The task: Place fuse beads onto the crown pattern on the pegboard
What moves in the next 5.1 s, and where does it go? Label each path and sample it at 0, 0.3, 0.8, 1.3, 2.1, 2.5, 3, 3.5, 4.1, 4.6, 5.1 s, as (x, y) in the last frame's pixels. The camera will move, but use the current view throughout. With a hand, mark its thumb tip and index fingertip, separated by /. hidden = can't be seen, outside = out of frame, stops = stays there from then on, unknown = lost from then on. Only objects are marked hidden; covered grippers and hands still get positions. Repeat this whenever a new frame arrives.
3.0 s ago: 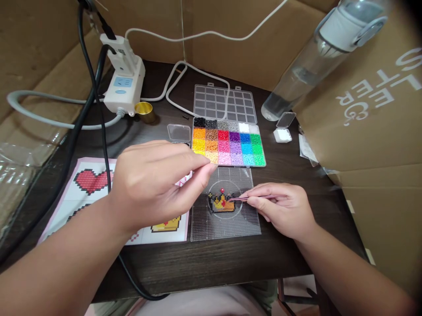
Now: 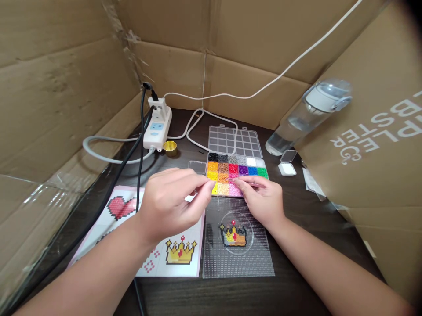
pink tweezers: (241, 181) (241, 181) (241, 181) (240, 180) (267, 236) (271, 236) (270, 238) (274, 205) (242, 184) (240, 183) (239, 181)
left hand: (209, 187)/(210, 190) (209, 186)/(210, 189) (209, 187)/(210, 190) (209, 188)/(209, 189) (211, 186)/(211, 192) (210, 182)/(209, 187) (211, 183)/(210, 189) (202, 183)/(203, 188) (193, 176)/(192, 183) (194, 173)/(192, 181) (192, 174)/(191, 180)
right hand: (238, 180)/(236, 180) (238, 181)/(236, 182) (237, 180)/(235, 180) (238, 180)/(236, 180) (266, 237)/(262, 233) (266, 237)/(262, 236) (266, 237)/(261, 235) (273, 204)/(269, 200) (236, 183)/(234, 182) stops

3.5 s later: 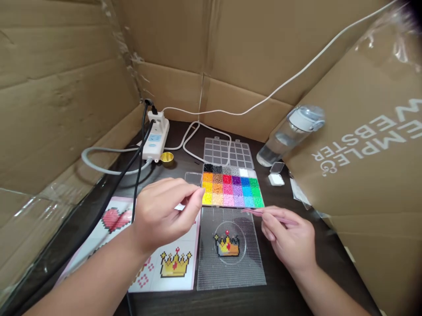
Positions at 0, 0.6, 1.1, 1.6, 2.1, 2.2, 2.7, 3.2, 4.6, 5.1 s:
pink tweezers: (265, 215) (235, 195) (234, 195) (234, 193) (234, 193) (234, 193) (233, 193) (233, 194) (265, 256) (265, 255)
left hand: (199, 196)/(200, 201) (192, 189)/(191, 196) (192, 187)/(191, 194) (191, 187)/(190, 193) (192, 189)/(188, 196) (192, 189)/(189, 197) stops
right hand: (264, 214)/(260, 211) (230, 194)/(229, 194) (230, 194)/(227, 193) (230, 193)/(228, 191) (230, 192)/(228, 190) (230, 192)/(228, 191) (229, 192)/(228, 192) (230, 193)/(229, 193) (263, 258)/(259, 252) (262, 258)/(257, 251)

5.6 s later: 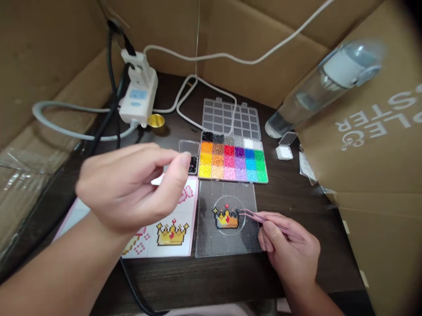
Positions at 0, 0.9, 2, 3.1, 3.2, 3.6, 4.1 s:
pink tweezers: (265, 221) (234, 200) (229, 163) (226, 165) (230, 163) stops
left hand: (186, 163)/(181, 172) (228, 208)/(220, 221) (198, 161)/(189, 180) (200, 165)/(194, 180) stops
right hand: (266, 224)/(265, 218) (228, 202)/(221, 197) (222, 162)/(221, 164) (221, 162)/(221, 163) (225, 161)/(224, 161) stops

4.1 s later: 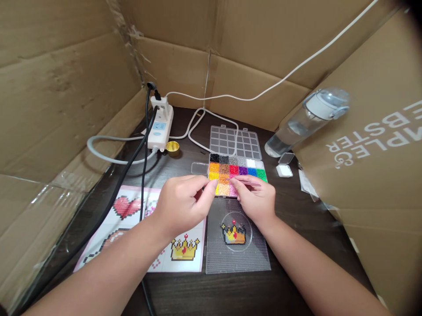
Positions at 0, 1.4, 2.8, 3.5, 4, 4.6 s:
pink tweezers: (237, 181) (242, 196) (245, 197) (245, 197) (246, 197) (250, 197)
left hand: (214, 185)/(210, 197) (223, 199)/(228, 198) (227, 202)/(231, 201) (226, 203)/(230, 200) (226, 204)/(231, 201) (225, 206)/(230, 194)
right hand: (233, 179)/(232, 179) (246, 186)/(247, 192) (248, 189)/(248, 196) (248, 190)/(249, 197) (249, 190)/(250, 195) (253, 187)/(252, 193)

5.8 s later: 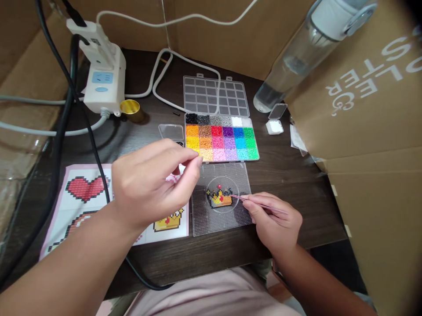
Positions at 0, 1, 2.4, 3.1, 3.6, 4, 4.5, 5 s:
pink tweezers: (258, 204) (255, 201) (222, 141) (220, 143) (217, 143) (216, 143) (219, 143) (260, 179)
left hand: (195, 166)/(199, 164) (198, 165)/(202, 167) (200, 178)/(179, 194) (199, 179)/(178, 194) (202, 182)/(181, 196) stops
right hand: (246, 202)/(244, 199) (242, 200)/(241, 197) (213, 136)/(213, 137) (213, 141)/(212, 141) (209, 141)/(209, 140) (209, 141)/(209, 141) (210, 140)/(210, 139) (247, 176)/(245, 173)

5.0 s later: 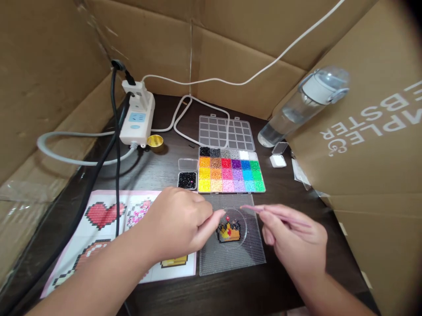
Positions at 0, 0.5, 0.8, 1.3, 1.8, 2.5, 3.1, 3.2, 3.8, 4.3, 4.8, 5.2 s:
pink tweezers: (274, 215) (265, 234) (266, 234) (265, 233) (264, 234) (266, 234) (246, 179) (238, 179) (234, 178) stops
right hand: (261, 211)/(259, 207) (254, 232)/(252, 229) (256, 233)/(254, 229) (253, 230)/(251, 228) (253, 230)/(252, 229) (256, 231)/(255, 228) (234, 174)/(234, 175) (229, 176)/(228, 176) stops

